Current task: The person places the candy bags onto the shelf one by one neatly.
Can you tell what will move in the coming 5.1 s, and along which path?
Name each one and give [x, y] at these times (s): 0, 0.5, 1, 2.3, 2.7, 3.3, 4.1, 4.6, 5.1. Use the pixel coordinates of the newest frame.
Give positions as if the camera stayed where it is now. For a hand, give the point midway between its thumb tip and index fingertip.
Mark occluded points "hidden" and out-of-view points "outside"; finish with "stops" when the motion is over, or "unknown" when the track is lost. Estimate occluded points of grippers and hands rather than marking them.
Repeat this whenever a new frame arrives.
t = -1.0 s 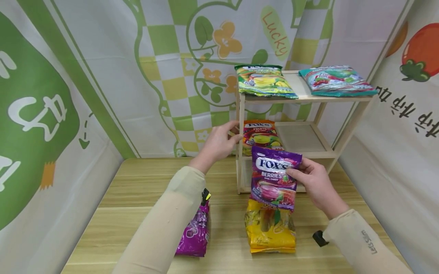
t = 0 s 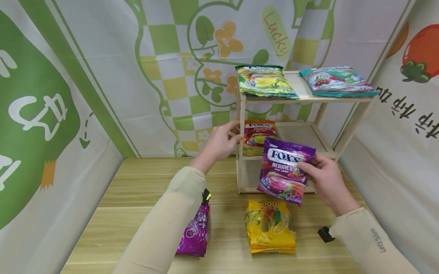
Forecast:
purple Fox's Berries candy bag: [285, 170] [292, 166] [300, 162] hidden [309, 160] [309, 158] [309, 156] [308, 152] [306, 148]
right hand: [290, 158] [298, 154] [306, 152] unknown

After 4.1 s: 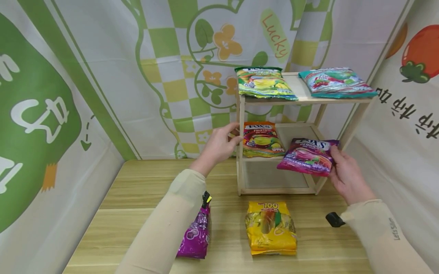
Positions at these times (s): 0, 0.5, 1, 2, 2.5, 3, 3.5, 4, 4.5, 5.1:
purple Fox's Berries candy bag: [309, 157] [307, 153] [306, 149] [306, 148] [305, 146] [305, 146] [305, 145] [306, 143] [306, 141] [305, 140]
right hand: [323, 146] [325, 145] [314, 149] [301, 153] [297, 154] [293, 156] [292, 155] [292, 152] [291, 149] [291, 148]

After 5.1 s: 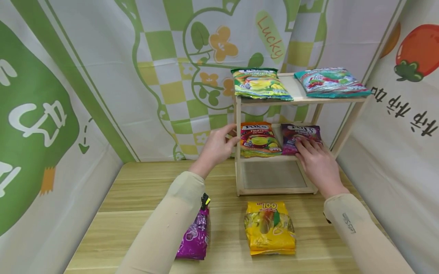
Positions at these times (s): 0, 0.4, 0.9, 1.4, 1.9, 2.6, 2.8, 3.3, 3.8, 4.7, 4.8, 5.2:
left hand: [233, 132] [233, 132] [233, 132] [233, 132] [233, 132] [233, 133] [233, 134] [225, 145] [208, 159] [185, 186] [183, 188] [175, 192]
right hand: [288, 147] [287, 146] [287, 145] [288, 146] [290, 147] [303, 144] [313, 143] [334, 145] [338, 137] [334, 139] stops

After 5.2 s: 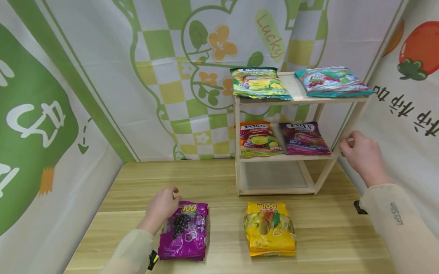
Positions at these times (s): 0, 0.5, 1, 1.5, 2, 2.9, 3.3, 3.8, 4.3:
left hand: [174, 193] [168, 202] [167, 210] [170, 217] [172, 220] [172, 220] [173, 218] [176, 213] [179, 213]

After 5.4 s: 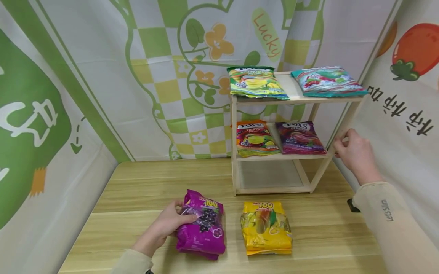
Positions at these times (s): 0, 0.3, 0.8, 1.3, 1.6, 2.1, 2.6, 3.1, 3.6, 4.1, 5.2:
magenta Lot 100 blackcurrant candy bag: [202, 223] [206, 221] [213, 220] [220, 218] [225, 218] [233, 217] [236, 216] [246, 217] [255, 213] [259, 210] [264, 203]
left hand: [187, 209] [190, 208] [196, 205] [203, 203] [207, 202] [215, 202] [218, 199] [227, 200] [235, 196] [238, 194] [241, 190]

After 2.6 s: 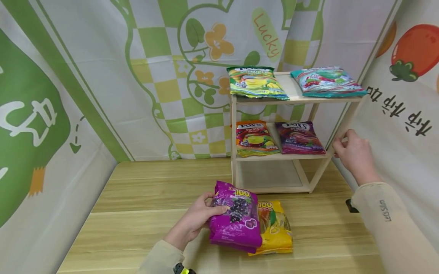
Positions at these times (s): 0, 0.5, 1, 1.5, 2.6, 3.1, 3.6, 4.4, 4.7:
magenta Lot 100 blackcurrant candy bag: [235, 216] [245, 217] [255, 213] [258, 210] [263, 203] [263, 202] [263, 199] [261, 196] [261, 196]
left hand: [217, 199] [226, 200] [234, 196] [238, 194] [240, 190] stops

